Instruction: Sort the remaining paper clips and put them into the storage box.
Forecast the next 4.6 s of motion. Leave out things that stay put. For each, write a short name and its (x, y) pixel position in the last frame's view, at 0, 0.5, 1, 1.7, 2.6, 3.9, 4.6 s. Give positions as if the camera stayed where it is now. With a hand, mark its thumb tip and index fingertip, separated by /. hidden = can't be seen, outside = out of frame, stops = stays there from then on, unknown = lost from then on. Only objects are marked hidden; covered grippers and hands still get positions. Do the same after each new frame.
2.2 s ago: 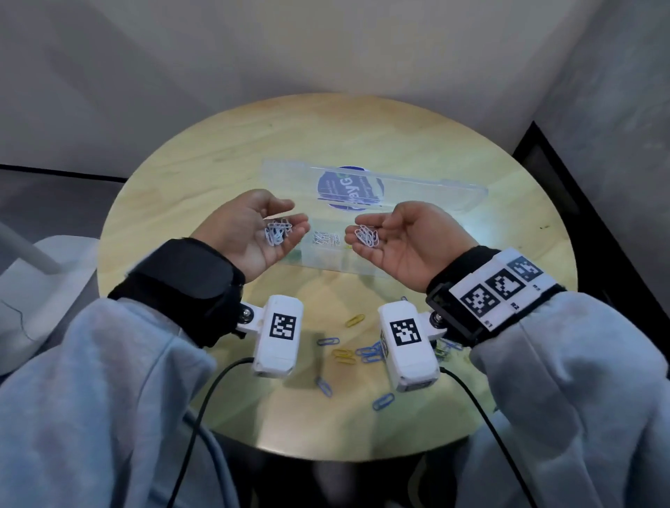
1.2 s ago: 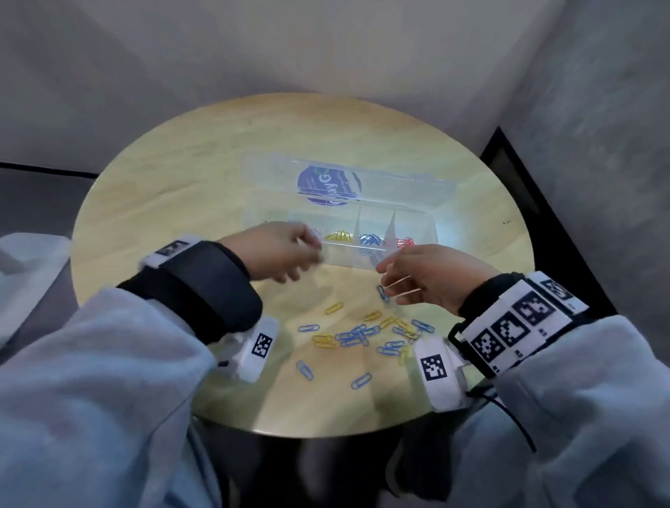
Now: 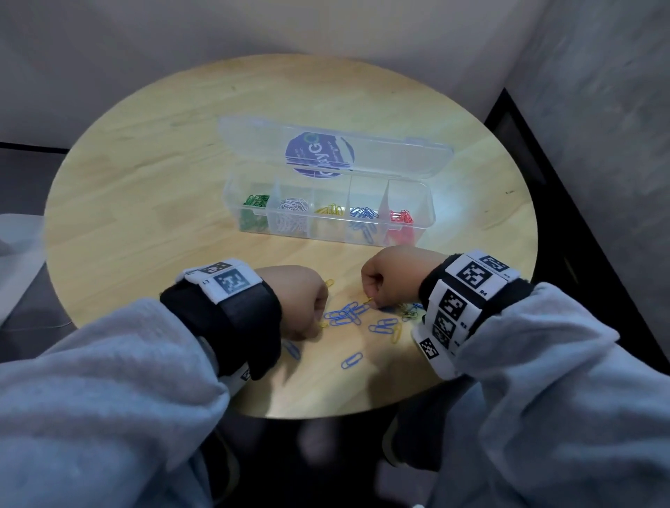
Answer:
bunch of yellow paper clips: (322, 324) (331, 254) hidden hidden (323, 260) hidden (276, 216)
bunch of yellow paper clips: (373, 305) (387, 250) hidden hidden (429, 260) hidden (378, 201)
left hand: (314, 326)/(313, 319) (327, 272)/(340, 250) (327, 276)/(319, 273) (330, 297)/(324, 289) (332, 240)/(340, 255) (387, 323)/(391, 327) (293, 206)/(309, 196)
right hand: (374, 299)/(376, 297) (384, 250)/(383, 242) (415, 301)/(425, 294) (401, 312)/(401, 311) (422, 253)/(416, 248) (436, 323)/(440, 319) (364, 192)/(353, 183)

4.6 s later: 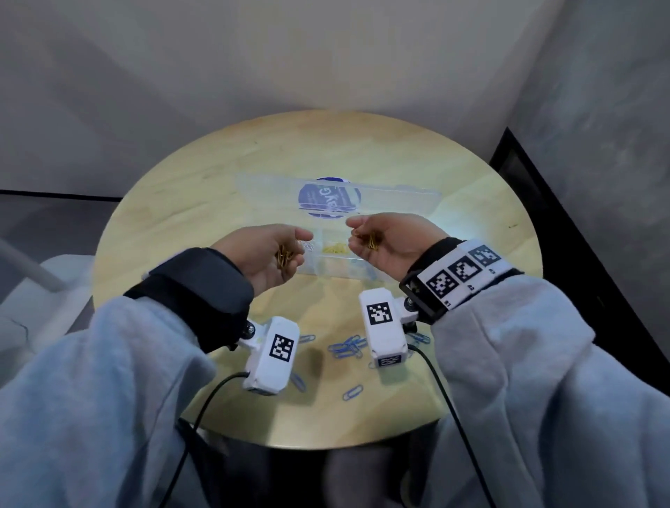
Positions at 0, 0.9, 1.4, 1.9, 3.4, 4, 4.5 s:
bunch of blue paper clips: hidden (342, 349) (342, 349) (342, 349) (342, 349) (313, 303) (318, 312)
bunch of blue paper clips: hidden (412, 343) (412, 343) hidden (427, 295) hidden hidden
left hand: (298, 248)/(311, 239) (343, 230)/(349, 222) (293, 387)/(297, 331) (309, 349)/(308, 333) (322, 352)/(321, 350) (321, 304)/(333, 291) (332, 301)/(340, 304)
right hand: (361, 233)/(349, 227) (387, 260)/(380, 265) (428, 333)/(422, 320) (398, 353)/(407, 341) (425, 287)/(417, 287) (391, 313)/(381, 300) (396, 326)/(403, 324)

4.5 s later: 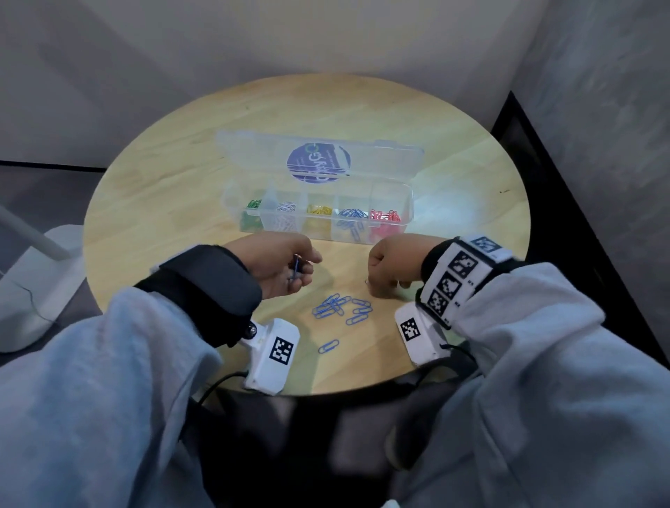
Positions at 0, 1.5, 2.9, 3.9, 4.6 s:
bunch of blue paper clips: hidden hidden (400, 259) hidden (399, 278)
left hand: (309, 260)/(316, 261) (319, 336)/(321, 330) (340, 311)/(334, 304) (312, 313)/(325, 295) (323, 315)/(321, 311)
right hand: (374, 285)/(380, 283) (362, 313)/(368, 314) (386, 259)/(383, 252) (370, 312)/(379, 306) (375, 279)/(381, 272)

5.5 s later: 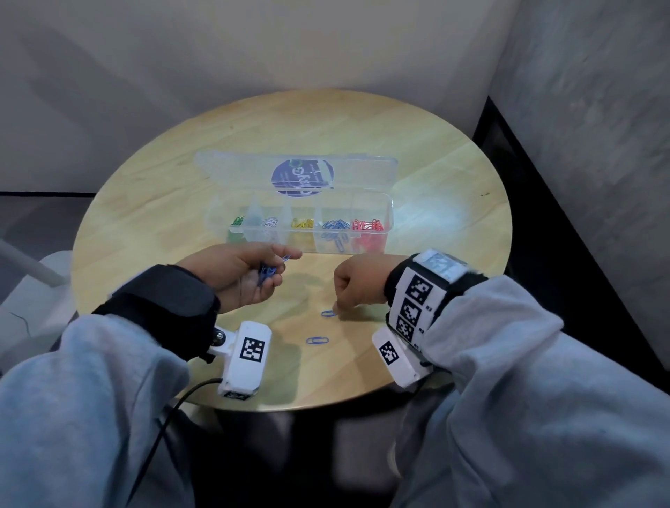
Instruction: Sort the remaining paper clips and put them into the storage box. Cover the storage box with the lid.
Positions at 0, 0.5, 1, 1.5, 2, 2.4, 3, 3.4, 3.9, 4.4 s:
clear plastic storage box with hinged lid: (300, 212) (300, 212) (300, 212) (300, 212) (300, 212) (301, 216) (301, 247) (299, 250) (301, 258) (304, 257)
bunch of blue paper clips: (266, 273) (278, 255) (290, 237) (302, 219) hidden hidden hidden hidden hidden hidden
bunch of blue paper clips: hidden hidden (402, 266) (396, 243) (396, 233) (387, 232) hidden hidden hidden hidden
left hand: (279, 263)/(296, 256) (311, 303)/(298, 303) (323, 348)/(324, 344) (316, 202)/(313, 209) (317, 197)/(321, 194) (255, 228)/(272, 227) (253, 261)/(264, 257) (210, 212)/(219, 184) (223, 273)/(232, 253) (228, 276)/(228, 261)
right hand: (334, 309)/(347, 301) (345, 317)/(352, 315) (379, 266)/(370, 264) (381, 240)/(378, 244) (382, 228)/(377, 230) (377, 226)/(363, 218) (337, 240)/(314, 230) (351, 211)/(359, 179) (354, 266)/(363, 251) (366, 272)/(362, 245)

